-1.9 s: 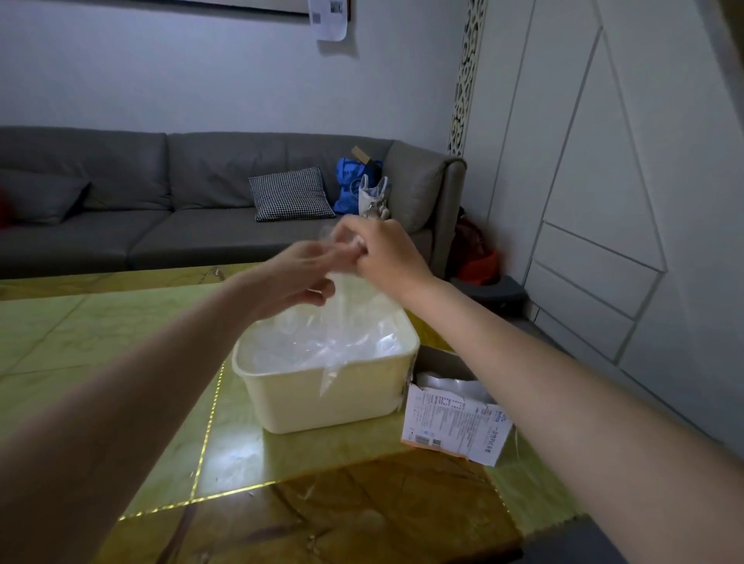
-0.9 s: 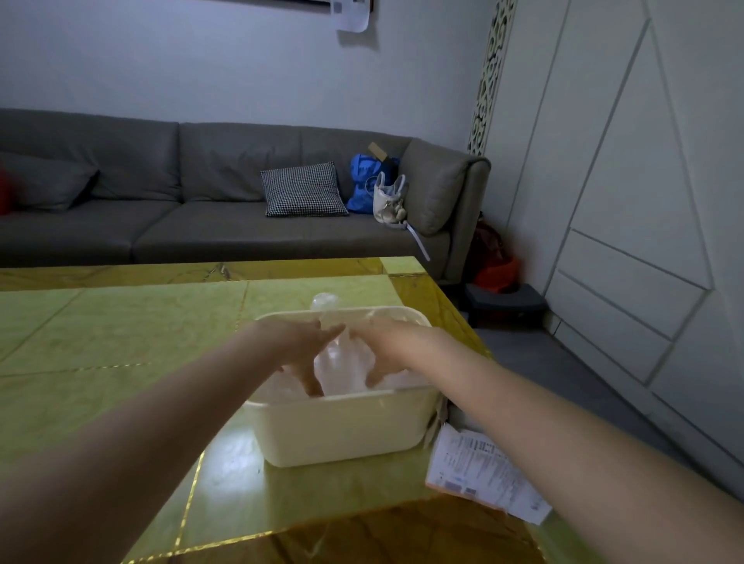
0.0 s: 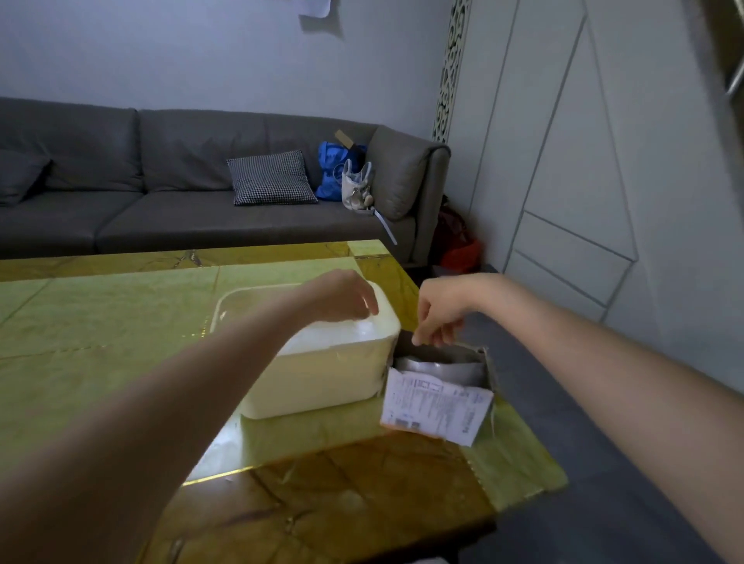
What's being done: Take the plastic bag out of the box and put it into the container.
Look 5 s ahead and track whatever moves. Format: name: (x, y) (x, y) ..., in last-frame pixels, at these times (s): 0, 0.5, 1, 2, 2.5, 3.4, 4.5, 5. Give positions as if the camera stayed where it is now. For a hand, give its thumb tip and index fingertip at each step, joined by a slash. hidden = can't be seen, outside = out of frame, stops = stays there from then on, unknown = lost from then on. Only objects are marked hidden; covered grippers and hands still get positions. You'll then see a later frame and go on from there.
clear plastic bag: (439, 371) (440, 367) (435, 349) (384, 258) (350, 293) (321, 336) hidden hidden
clear plastic bag: hidden hidden hidden (442, 368) (442, 368) hidden (441, 364) (405, 301)
left hand: (364, 309)/(377, 311) (423, 344)/(420, 347) (418, 317)/(409, 318) (321, 241)/(327, 250) (366, 256)/(369, 244) (291, 355)/(312, 313) (419, 342)/(429, 341) (395, 280)/(380, 289)
right hand: (414, 342)/(430, 343) (431, 359)/(437, 352) (438, 287)/(445, 319) (424, 243)/(427, 248) (351, 236)/(346, 224) (318, 317)/(322, 298) (429, 344)/(438, 347) (424, 304)/(424, 345)

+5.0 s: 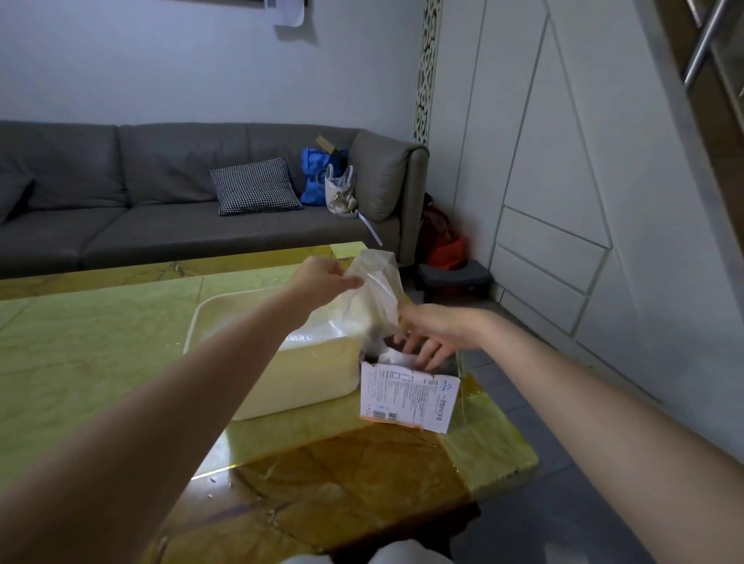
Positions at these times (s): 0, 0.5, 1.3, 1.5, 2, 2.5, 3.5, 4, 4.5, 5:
clear plastic bag: (370, 297) (345, 243) (306, 330) (293, 336) (298, 331) hidden hidden hidden hidden hidden
clear plastic bag: hidden (414, 359) (414, 359) (414, 359) (414, 359) (407, 358) (371, 277) (369, 279) (323, 257) (303, 324)
left hand: (362, 277)/(348, 287) (323, 252)/(319, 252) (281, 347)/(295, 342) (274, 353)/(285, 341) (269, 288)/(289, 287) (393, 338)/(406, 345) (346, 256)/(359, 258) (319, 268)/(307, 268) (299, 257)/(306, 267) (280, 327)/(292, 316)
right hand: (389, 299)/(395, 339) (368, 266)/(373, 258) (324, 299)/(301, 270) (319, 352)/(303, 336) (325, 318)/(324, 305) (407, 359)/(414, 347) (388, 272)/(390, 298) (424, 229)/(421, 237) (376, 201)/(358, 197) (337, 295)/(331, 284)

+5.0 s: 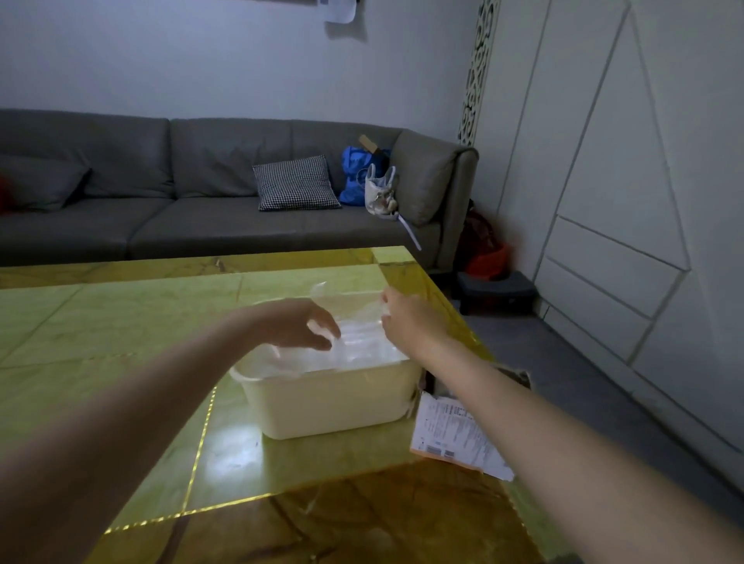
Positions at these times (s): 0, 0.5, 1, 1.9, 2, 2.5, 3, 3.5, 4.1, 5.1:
clear plastic bag: (355, 341) (343, 359) (348, 355) hidden hidden hidden hidden hidden hidden hidden
clear plastic bag: (484, 396) (484, 396) (484, 396) (478, 379) (478, 377) (460, 320) (442, 285) (411, 295) (343, 285) (337, 353)
left hand: (330, 342)/(342, 330) (315, 374)/(331, 360) (352, 298)/(363, 299) (447, 358)/(440, 353) (448, 355)/(437, 347) (441, 285)/(442, 292) (403, 283)/(387, 282) (326, 261)/(312, 254) (285, 277)/(279, 288) (309, 373)/(321, 342)
right hand: (392, 310)/(385, 297) (379, 358)/(370, 351) (415, 327)/(420, 325) (461, 333)/(466, 333) (466, 325)/(476, 329) (467, 336)/(475, 316) (473, 246)/(465, 257) (478, 240)/(472, 253) (401, 227)/(390, 231) (360, 364)/(364, 348)

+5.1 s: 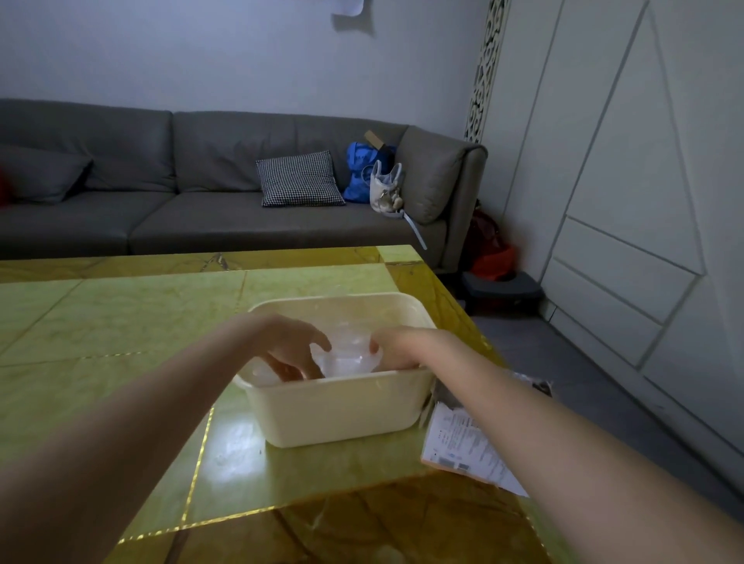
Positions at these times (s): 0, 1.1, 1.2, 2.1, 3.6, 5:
clear plastic bag: hidden (477, 373) (475, 365) (477, 304) (365, 345) hidden
clear plastic bag: hidden hidden hidden (510, 403) hidden (510, 378)
left hand: (317, 379)/(329, 346) (455, 337)/(449, 349) (449, 326)/(444, 345) (445, 296)/(414, 240) (331, 375)/(334, 320) (479, 337)/(470, 335)
right hand: (371, 370)/(374, 353) (495, 296)/(493, 349) (489, 313)/(475, 344) (474, 266)/(473, 266) (409, 314)/(387, 292) (466, 356)/(470, 326)

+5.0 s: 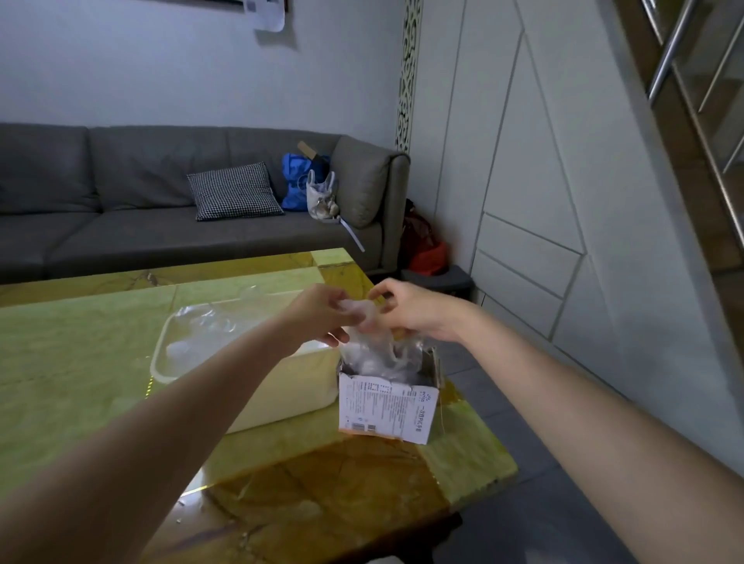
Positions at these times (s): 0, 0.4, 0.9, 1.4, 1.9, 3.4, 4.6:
clear plastic bag: (378, 341) (338, 276) (356, 262) (313, 283) (256, 293) (216, 335) hidden
clear plastic bag: hidden (394, 374) (394, 374) (394, 374) (394, 374) (390, 373) (396, 353)
left hand: (365, 314)/(359, 314) (271, 252)/(278, 256) (260, 283)/(254, 279) (319, 256)/(331, 260) (173, 248)/(161, 254) (338, 336)/(352, 332) (382, 339)/(380, 322)
right hand: (353, 330)/(362, 308) (378, 286)/(385, 285) (418, 249)/(409, 256) (326, 256)/(309, 248) (316, 266)/(319, 256) (376, 358)/(390, 359) (394, 274)/(388, 305)

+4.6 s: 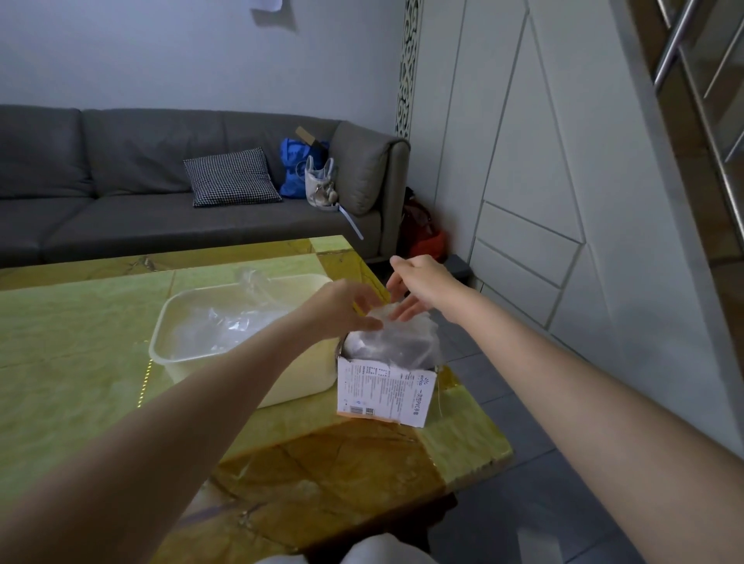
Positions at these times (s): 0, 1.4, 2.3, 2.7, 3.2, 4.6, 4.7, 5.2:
clear plastic bag: (395, 338) (336, 252) (326, 249) (316, 245) (251, 271) (260, 329) hidden hidden
clear plastic bag: hidden (397, 357) (377, 344) (377, 344) (377, 344) (377, 344) (390, 347) (388, 344)
left hand: (381, 324)/(380, 307) (303, 249)/(308, 255) (305, 252)/(307, 266) (351, 290)/(319, 211) (113, 259)/(111, 234) (320, 312)/(338, 295) (353, 328)/(367, 305) (372, 321)/(365, 329)
right hand: (394, 258)/(388, 290) (375, 283)/(381, 342) (321, 249)/(328, 258) (312, 204)/(309, 216) (313, 233)/(307, 229) (360, 339)/(386, 318) (388, 356)/(402, 342) (391, 357)/(393, 351)

